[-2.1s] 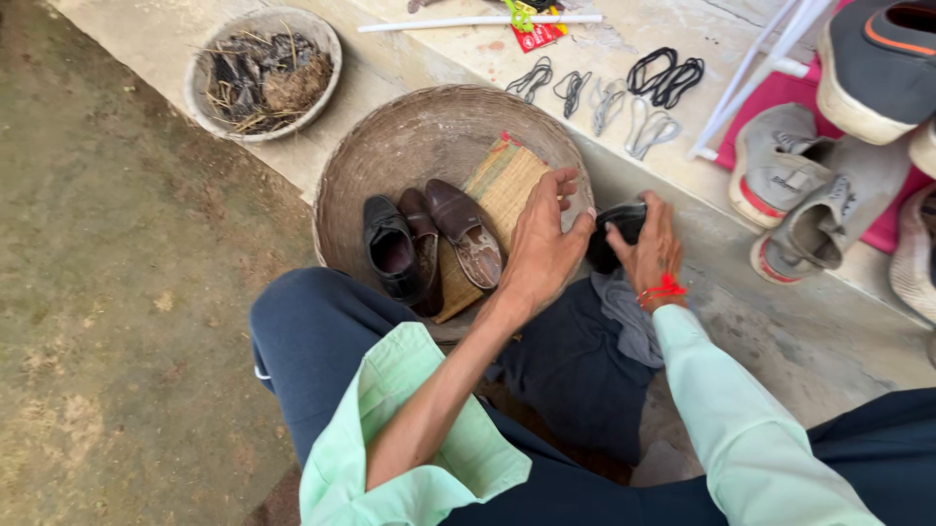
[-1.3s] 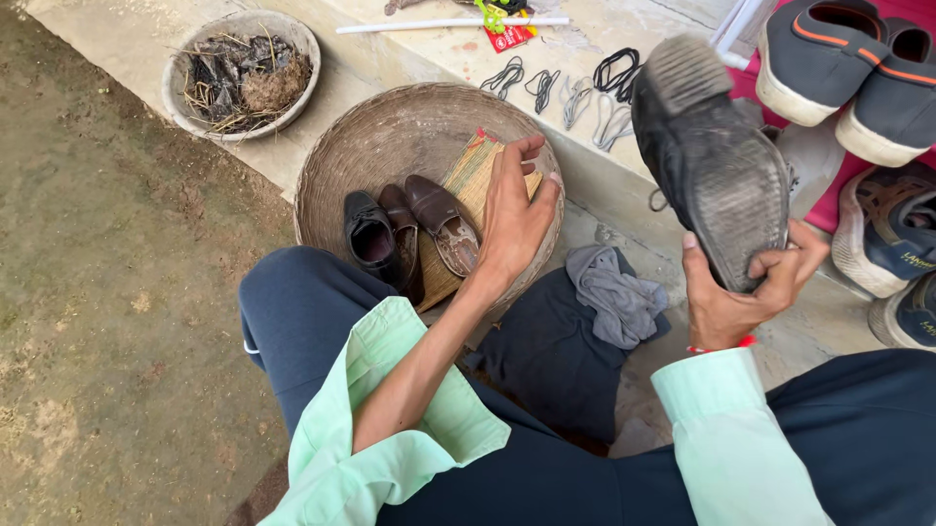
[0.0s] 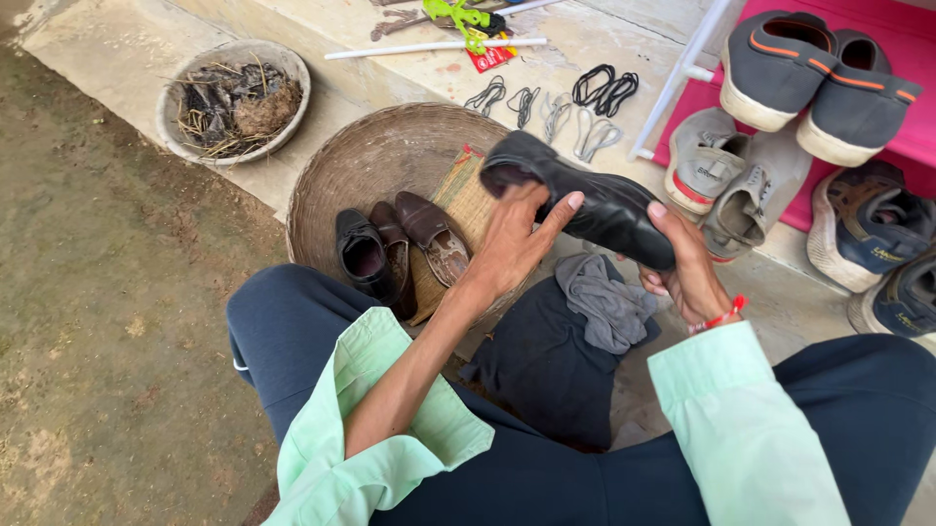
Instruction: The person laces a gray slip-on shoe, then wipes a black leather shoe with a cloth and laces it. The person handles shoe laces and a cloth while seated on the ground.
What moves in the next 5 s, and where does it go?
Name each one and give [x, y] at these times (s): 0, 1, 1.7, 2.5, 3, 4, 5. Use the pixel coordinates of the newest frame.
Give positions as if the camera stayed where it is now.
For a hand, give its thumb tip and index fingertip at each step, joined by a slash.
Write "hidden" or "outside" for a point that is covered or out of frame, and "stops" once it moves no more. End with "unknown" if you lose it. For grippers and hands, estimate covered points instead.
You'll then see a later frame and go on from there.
black leather lace-up shoe: [582, 202] [542, 179] [530, 172] [534, 239] [532, 228] [509, 222] [529, 220]
gray cloth: [604, 301] [605, 239] [650, 198] [597, 191] [609, 176] [546, 203] [601, 180]
left hand: [571, 201]/[547, 212] [512, 170]/[500, 184] [497, 163]/[513, 175] [542, 217]/[556, 227] [563, 222]/[565, 219] [550, 260]/[544, 261] [533, 223]/[525, 227]
right hand: [660, 201]/[629, 215] [615, 275]/[621, 252] [686, 239]/[698, 200] [643, 233]/[610, 178] [630, 212]/[596, 163] [592, 240]/[543, 204] [628, 218]/[591, 168]

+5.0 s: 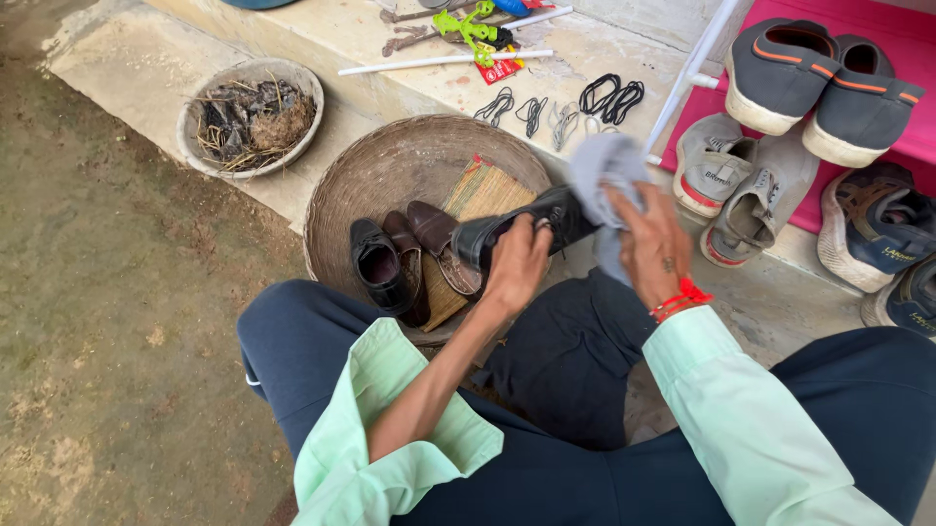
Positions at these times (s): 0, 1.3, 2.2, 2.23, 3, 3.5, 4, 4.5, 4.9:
black leather lace-up shoe: [538, 226] [520, 141] [555, 179] [550, 179] [530, 178] [549, 182] [560, 188] [570, 185] [559, 186]
gray cloth: [608, 187] [549, 246] [598, 163] [592, 174] [581, 267] [603, 304] [605, 323] stops
left hand: [543, 230]/[534, 234] [479, 180]/[500, 173] [515, 175]/[541, 184] [511, 175]/[539, 183] [487, 184]/[523, 183] [510, 193]/[541, 188] [529, 198]/[556, 197] [534, 199]/[565, 194] [515, 206]/[548, 186]
right hand: [635, 223]/[599, 176] [550, 279]/[568, 241] [602, 213]/[600, 163] [592, 230]/[592, 180] [599, 306]/[580, 266] [617, 310]/[619, 266] [620, 261]/[618, 215] [611, 208]/[601, 158] [626, 244]/[609, 193]

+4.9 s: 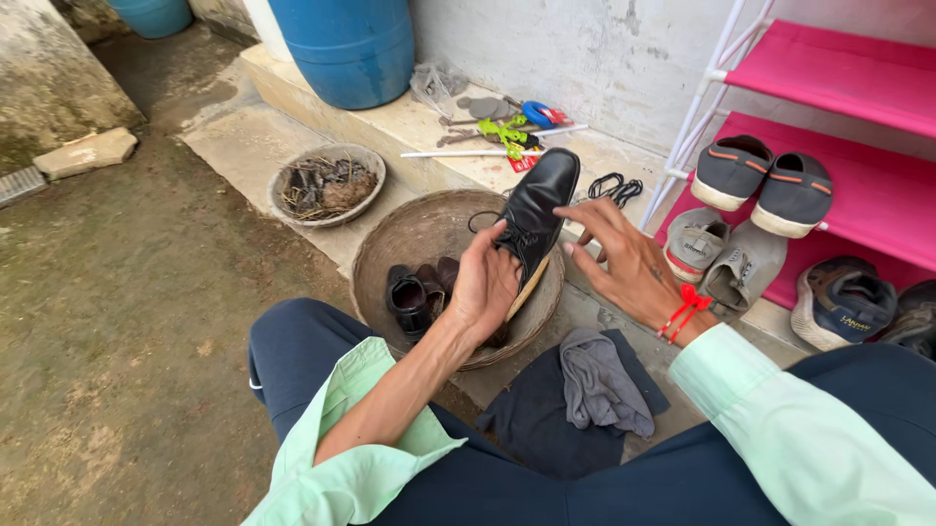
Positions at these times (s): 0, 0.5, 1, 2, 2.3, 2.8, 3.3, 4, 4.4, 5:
black leather lace-up shoe: [534, 216] [536, 193] [536, 197] [558, 219] [552, 222] [559, 221] [575, 226] [552, 214] [549, 218] [565, 246]
left hand: [500, 224]/[528, 218] [501, 193]/[534, 185] [507, 203]/[526, 200] [528, 221]/[556, 222] [524, 224]/[552, 222] [529, 226]/[556, 225] [548, 248]/[561, 249] [530, 233]/[547, 226] [529, 231]/[543, 228] [560, 256]/[565, 261]
right hand: [568, 249]/[557, 213] [575, 214]/[566, 183] [569, 223]/[566, 204] [597, 250]/[591, 247] [591, 255]/[585, 253] [579, 260]/[576, 252] [565, 254]/[572, 250] [607, 239]/[602, 247] [662, 236]/[656, 242] [630, 225]/[619, 232]

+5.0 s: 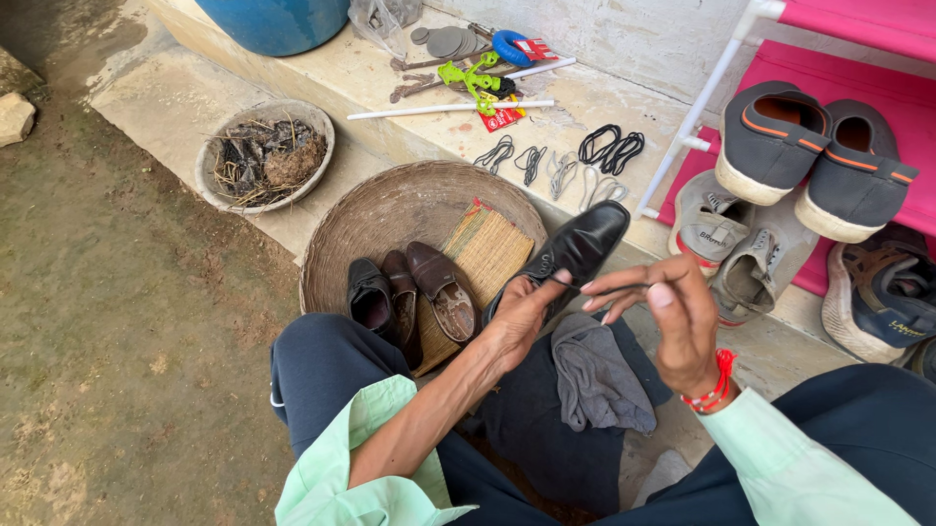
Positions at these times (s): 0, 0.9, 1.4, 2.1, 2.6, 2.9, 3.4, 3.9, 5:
black leather lace-up shoe: [565, 260] [595, 297] [610, 329] [577, 264] [570, 261] [569, 262] [572, 263] [572, 257] [564, 256]
left hand: [560, 276]/[566, 276] [570, 272]/[605, 292] [591, 286]/[614, 300] [534, 244]/[561, 255] [527, 242]/[561, 252] [529, 246]/[566, 251] [531, 246]/[567, 253] [526, 242]/[569, 250] [527, 240]/[570, 248]
right hand: [662, 279]/[645, 282] [574, 298]/[575, 282] [596, 266]/[599, 231] [572, 297]/[569, 278] [590, 289]/[588, 285] [578, 285]/[581, 273] [571, 292]/[569, 282] [577, 302]/[571, 300] [575, 287]/[584, 271]

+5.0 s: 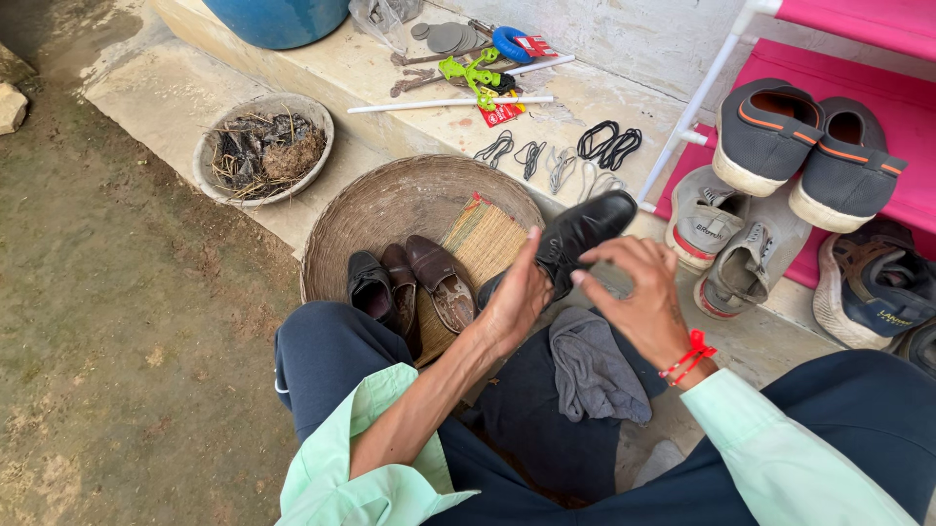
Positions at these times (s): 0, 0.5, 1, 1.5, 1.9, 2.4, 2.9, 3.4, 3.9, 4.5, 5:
black leather lace-up shoe: [566, 248] [579, 266] [579, 261] [574, 254] [572, 254] [576, 261] [584, 271] stops
left hand: [530, 231]/[572, 240] [554, 246]/[576, 257] [560, 278]/[568, 279] [557, 264]/[571, 265] [551, 252]/[562, 261] [539, 253]/[560, 267] [552, 251]/[559, 284] [555, 264]/[565, 279] [555, 269]/[564, 284] [574, 280]/[576, 296] [568, 273]/[572, 291]
right hand: [578, 278]/[587, 263] [599, 256]/[589, 246] [598, 267]/[598, 252] [587, 278]/[588, 266] [589, 276]/[590, 264] [588, 275]/[588, 266] [578, 280]/[577, 270] [591, 268]/[591, 256] [599, 265]/[597, 249] [591, 272]/[596, 264] [603, 256]/[604, 258]

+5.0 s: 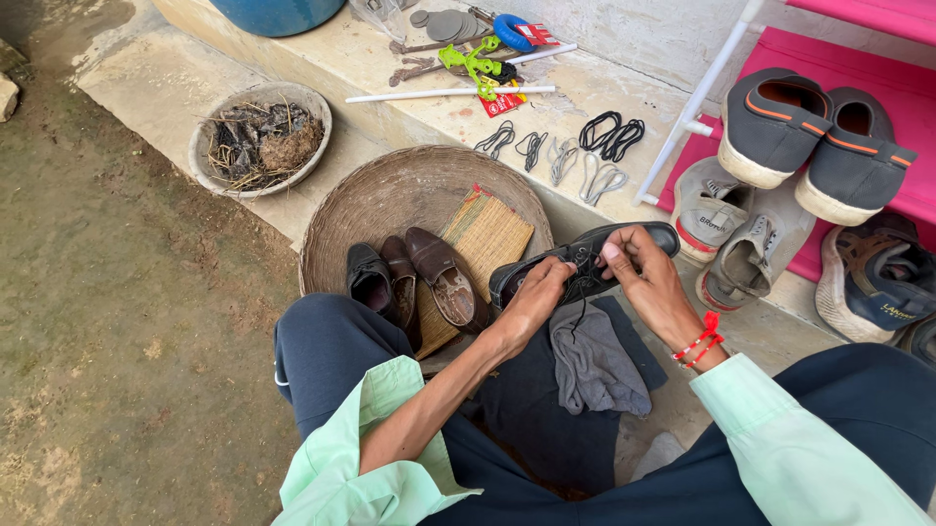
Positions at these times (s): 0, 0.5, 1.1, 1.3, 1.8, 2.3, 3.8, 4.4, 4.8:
black leather lace-up shoe: [582, 266] [580, 262] [580, 264] [582, 271] [580, 272] [581, 268] [565, 284] [564, 280] [569, 276]
left hand: [567, 265]/[572, 283] [563, 262]/[569, 280] [570, 264]/[573, 282] [572, 270]/[577, 284] [570, 269]/[575, 284] [566, 269]/[571, 286] [547, 278]/[553, 294] stops
right hand: [603, 248]/[604, 250] [604, 244]/[603, 245] [604, 245]/[603, 243] [593, 260]/[599, 253] [594, 257]/[599, 238] [615, 238]/[617, 230] [574, 271]/[579, 263] [590, 251]/[590, 251] [598, 240]/[603, 239]

